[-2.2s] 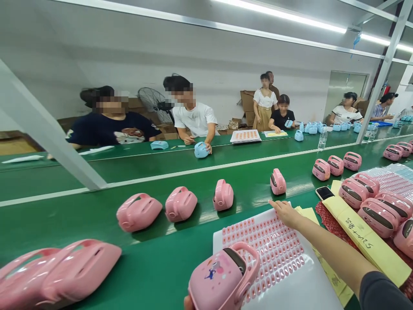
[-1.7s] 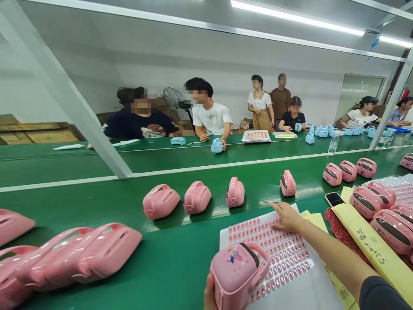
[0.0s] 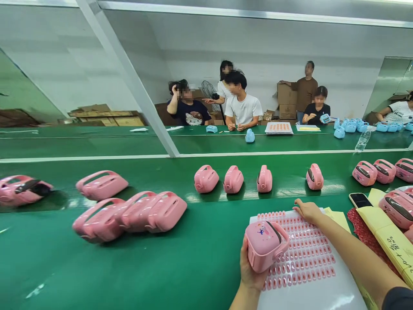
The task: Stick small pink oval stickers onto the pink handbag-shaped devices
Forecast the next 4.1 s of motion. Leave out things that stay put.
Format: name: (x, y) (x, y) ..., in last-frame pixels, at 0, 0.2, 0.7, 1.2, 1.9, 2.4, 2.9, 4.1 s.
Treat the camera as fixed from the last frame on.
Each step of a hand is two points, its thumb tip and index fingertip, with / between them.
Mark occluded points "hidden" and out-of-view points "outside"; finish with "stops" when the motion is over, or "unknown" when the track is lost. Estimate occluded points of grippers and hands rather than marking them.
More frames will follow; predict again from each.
pink handbag-shaped device: (265, 245) (264, 244) (267, 244) (269, 244) (269, 244) (272, 251) (294, 280) (294, 286)
left hand: (250, 239)/(257, 228) (250, 239)/(255, 228) (253, 238)/(257, 227) (253, 236)/(258, 224) (253, 236)/(258, 224) (268, 254)/(259, 224) (298, 309)/(284, 255) (294, 307)/(289, 265)
right hand: (294, 208)/(295, 205) (298, 206)/(300, 205) (310, 204)/(304, 195) (312, 212)/(298, 202) (311, 212)/(300, 200) (309, 207)/(307, 193) (295, 259)/(280, 222) (304, 269)/(292, 233)

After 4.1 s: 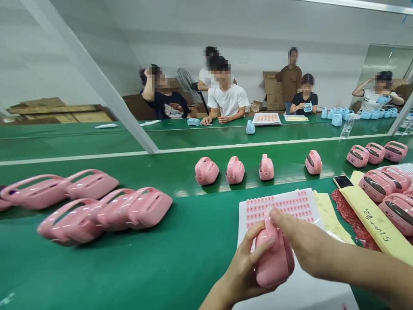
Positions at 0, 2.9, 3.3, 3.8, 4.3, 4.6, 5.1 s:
pink handbag-shaped device: (274, 255) (307, 159) stops
pink handbag-shaped device: (314, 162) hidden (264, 220) (255, 218) (268, 227) (267, 231) (266, 231)
right hand: (286, 242)/(272, 211) (339, 213)/(341, 216) (329, 222)/(329, 225) (329, 216)/(332, 221) (282, 222)/(285, 226) (273, 227)/(275, 231) (274, 227)/(275, 231)

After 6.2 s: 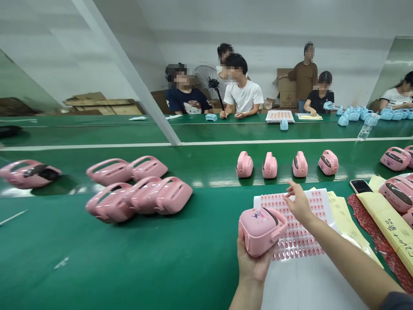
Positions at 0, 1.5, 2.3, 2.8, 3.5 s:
pink handbag-shaped device: (261, 230) (263, 230) (260, 239) (277, 249) (282, 259)
left hand: (247, 229)/(252, 218) (247, 228)/(259, 211) (260, 262)/(237, 233) (239, 243)/(239, 220) (253, 256)/(246, 245)
right hand: (286, 198)/(284, 183) (275, 223)/(281, 196) (272, 212)/(270, 184) (280, 233)/(264, 200) (277, 260)/(276, 204)

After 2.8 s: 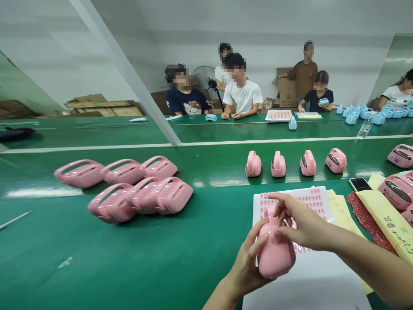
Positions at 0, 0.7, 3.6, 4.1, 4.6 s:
pink handbag-shaped device: (276, 247) (282, 257) (383, 156) stops
pink handbag-shaped device: (308, 164) (308, 164) (298, 215) (285, 224) (280, 224)
left hand: (239, 241)/(239, 219) (253, 254)/(246, 244) (278, 236)/(282, 211) (259, 221)/(269, 207) (254, 218)/(265, 208)
right hand: (279, 231)/(263, 199) (276, 257)/(274, 202) (309, 203)/(309, 188) (356, 222)/(358, 226) (354, 224)/(354, 227)

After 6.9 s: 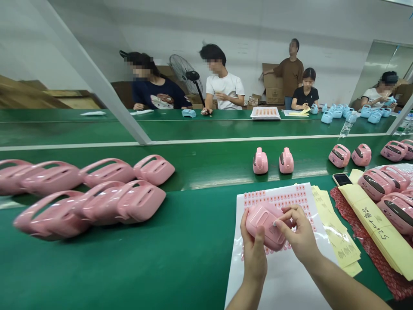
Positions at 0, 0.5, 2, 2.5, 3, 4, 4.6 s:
pink handbag-shaped device: (267, 226) (255, 244) (239, 228) (242, 232) (230, 247) (262, 251) (263, 258)
left hand: (257, 222)/(248, 209) (229, 245)/(247, 228) (225, 229)/(244, 211) (225, 235)/(237, 216) (201, 263)/(216, 233) (266, 276)/(253, 240) (264, 280)/(257, 249)
right hand: (276, 221)/(276, 224) (273, 193)/(268, 178) (259, 228)/(255, 212) (256, 221)/(266, 193) (261, 193)/(251, 179) (263, 240)/(256, 210) (272, 242)/(255, 226)

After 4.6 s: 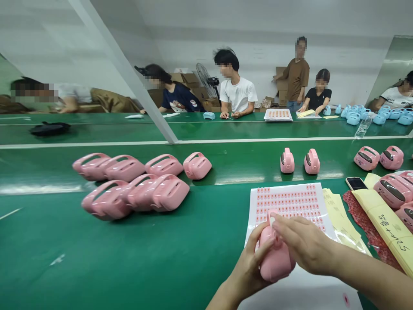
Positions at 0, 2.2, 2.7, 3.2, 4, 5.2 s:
pink handbag-shaped device: (276, 251) (345, 152) stops
pink handbag-shaped device: (312, 162) (315, 158) (295, 215) (289, 214) (287, 211) (290, 220)
right hand: (284, 238)/(268, 221) (319, 153)/(327, 148) (308, 209)/(310, 200) (344, 224)/(346, 229) (345, 221)/(349, 229) (296, 213)/(296, 219)

